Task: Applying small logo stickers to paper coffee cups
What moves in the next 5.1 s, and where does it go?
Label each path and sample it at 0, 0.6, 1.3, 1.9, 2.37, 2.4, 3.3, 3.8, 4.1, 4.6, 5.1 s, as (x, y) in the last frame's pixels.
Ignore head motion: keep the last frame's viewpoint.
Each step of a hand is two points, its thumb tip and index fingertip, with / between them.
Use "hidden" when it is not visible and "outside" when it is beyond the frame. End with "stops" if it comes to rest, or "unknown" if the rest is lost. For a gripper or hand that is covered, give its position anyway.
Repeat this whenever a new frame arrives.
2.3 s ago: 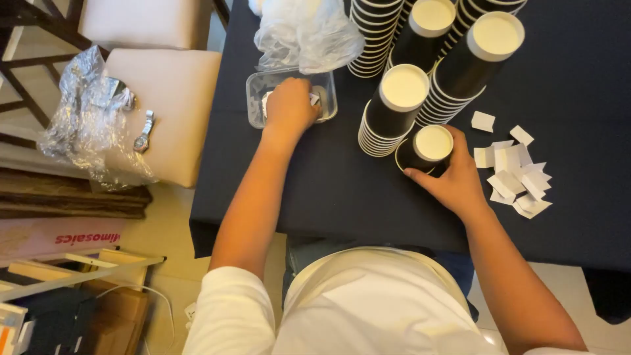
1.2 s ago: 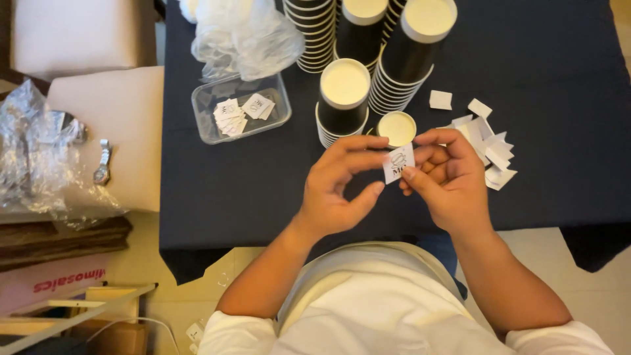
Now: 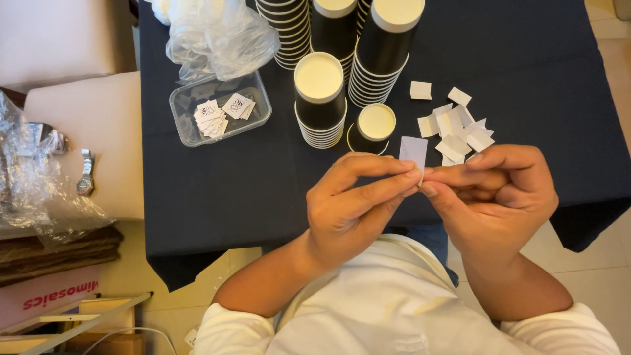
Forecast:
white logo sticker: (413, 155) (407, 155) (401, 155) (400, 155) (399, 157) (399, 157) (398, 156) (399, 154) (395, 155) (385, 150) (394, 140)
left hand: (410, 185)/(414, 176) (405, 184)/(409, 177) (397, 185)/(401, 177) (394, 187)/(397, 179) (395, 188)/(396, 183) (395, 189)/(396, 184) (395, 189)/(396, 181) (396, 185)/(397, 180) (396, 189)/(395, 181) (382, 183)/(389, 175) (394, 174)/(392, 163)
right hand: (424, 181)/(475, 166) (418, 182)/(467, 169) (413, 181)/(459, 171) (413, 182)/(457, 173) (411, 185)/(454, 176) (411, 185)/(454, 176) (408, 183)/(455, 176) (409, 181)/(455, 174) (406, 183)/(451, 173) (400, 176)/(462, 158) (403, 166)/(470, 157)

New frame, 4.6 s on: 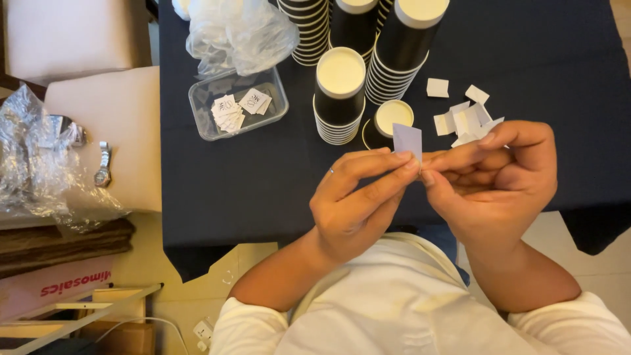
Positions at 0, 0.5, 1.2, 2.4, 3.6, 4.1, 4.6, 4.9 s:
white logo sticker: (408, 142) (417, 132) (438, 110) (420, 116) (406, 96) (410, 95) (413, 118) (442, 135)
left hand: (404, 175)/(412, 167) (418, 165)/(417, 155) (424, 131)/(428, 130) (397, 113)/(397, 113) (397, 105)/(399, 94) (405, 110)/(403, 98) (402, 112)/(415, 109) (423, 137)/(427, 81)
right hand: (422, 169)/(486, 151) (425, 159)/(496, 149) (423, 153)/(467, 108) (414, 136)/(475, 70) (405, 112)/(454, 51) (416, 103)/(460, 51) (454, 101)/(428, 80) (445, 118)/(424, 94)

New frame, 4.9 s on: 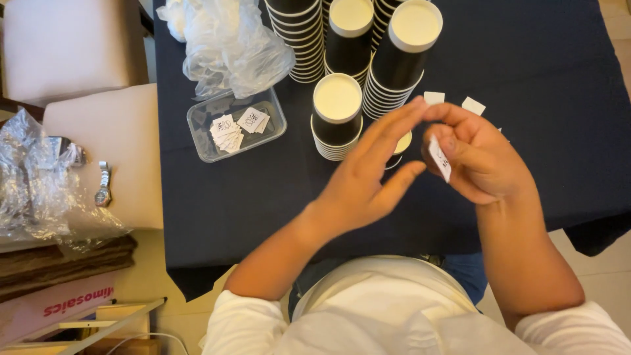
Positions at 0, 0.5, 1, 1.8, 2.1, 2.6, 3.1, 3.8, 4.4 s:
black paper cup: (397, 147) (399, 149) (412, 166) (397, 139) (399, 136) (396, 133) (400, 135) (411, 140) (416, 138)
white logo sticker: (440, 158) (429, 151) (504, 220) (415, 176) (409, 162) (406, 157) (403, 157) (413, 165) (418, 166)
left hand: (422, 163)/(423, 110) (409, 169)/(386, 127) (421, 199)/(383, 148) (403, 170)/(394, 133) (384, 148)/(393, 121) (394, 149)/(387, 118) (392, 149)/(393, 125) (401, 161)/(400, 125) (407, 166)/(404, 121)
right hand: (443, 143)/(421, 117) (438, 145)/(428, 138) (516, 207)/(511, 203) (423, 169)/(425, 154) (419, 156)/(423, 144) (412, 152)/(420, 142) (424, 151)/(429, 138) (445, 165)/(432, 132) (412, 169)/(429, 125)

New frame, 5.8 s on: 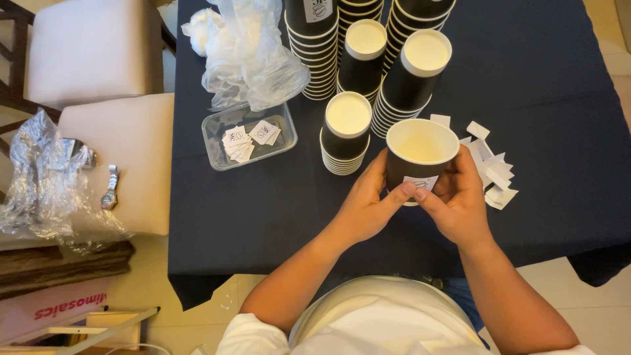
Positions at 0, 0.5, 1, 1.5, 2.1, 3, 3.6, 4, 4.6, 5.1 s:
black paper cup: (419, 158) (419, 160) (404, 160) (402, 158) (398, 152) (401, 151) (400, 153) (399, 155) (431, 147) (410, 151)
short stack of black paper cups: (345, 133) (345, 133) (345, 133) (347, 128) (346, 126) (345, 127) (352, 128) (352, 129) (348, 130) (353, 147)
white logo sticker: (420, 184) (405, 186) (389, 179) (388, 175) (388, 174) (389, 171) (389, 172) (389, 174) (422, 157) (406, 164)
left hand: (415, 183)/(407, 137) (405, 186)/(390, 144) (365, 152)/(314, 123) (371, 151)/(324, 103) (368, 152)/(325, 108) (366, 150)/(324, 109) (374, 155)/(332, 115) (372, 157)/(334, 117) (367, 159)/(334, 119) (366, 177)/(338, 132)
right hand: (415, 185)/(433, 141) (399, 189)/(426, 145) (392, 184)/(414, 142) (387, 182)/(412, 137) (383, 178)/(404, 132) (386, 177)/(408, 133) (387, 180)/(406, 139) (386, 179)/(405, 141) (428, 161)/(455, 109) (397, 175)/(426, 140)

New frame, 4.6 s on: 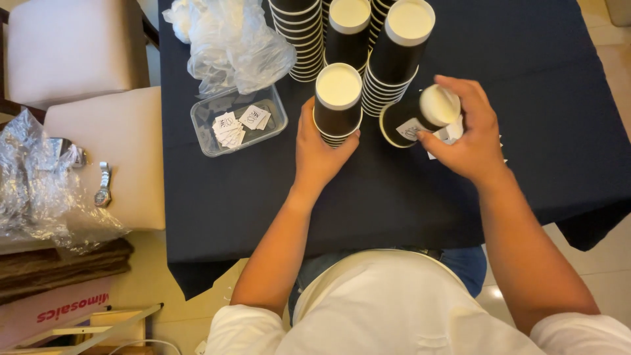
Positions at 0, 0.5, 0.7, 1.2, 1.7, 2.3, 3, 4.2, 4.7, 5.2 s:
black paper cup: (418, 116) (396, 119) stops
short stack of black paper cups: (337, 106) (343, 121) (361, 149) (375, 118) (351, 116) (345, 112) stops
white logo sticker: (411, 129) (394, 137) stops
white logo sticker: hidden hidden hidden hidden hidden hidden (251, 136) (379, 160) stops
left hand: (357, 135)/(322, 96) (357, 152)/(327, 108) (372, 167)/(358, 120) (341, 151)/(325, 108) (258, 124)/(249, 111) (247, 111)/(245, 108) (265, 134)/(270, 130) (375, 188)/(382, 181) stops
right hand: (417, 133)/(441, 78) (386, 147)/(413, 110) (374, 176)/(387, 117) (346, 175)/(356, 117) (355, 160)/(361, 114) (360, 172)/(380, 123) (336, 188)/(339, 177) (393, 180)/(396, 175) stops

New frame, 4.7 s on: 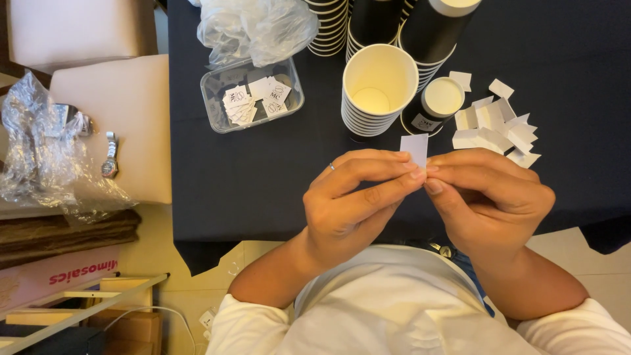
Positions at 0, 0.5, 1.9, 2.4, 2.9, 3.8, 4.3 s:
white logo sticker: (414, 152) (412, 152) (405, 168) (405, 152) (405, 155) (413, 146) (413, 148)
left hand: (413, 184)/(417, 177) (412, 185)/(416, 178) (395, 162)/(398, 162) (391, 160)/(396, 158) (387, 154)/(386, 151) (406, 156)/(398, 143) (404, 158)/(401, 148)
right hand: (424, 175)/(429, 170) (422, 174)/(429, 172) (422, 164)/(423, 172) (412, 160)/(420, 143) (414, 160)/(459, 119) (426, 151)/(463, 105) (419, 153)/(465, 104)

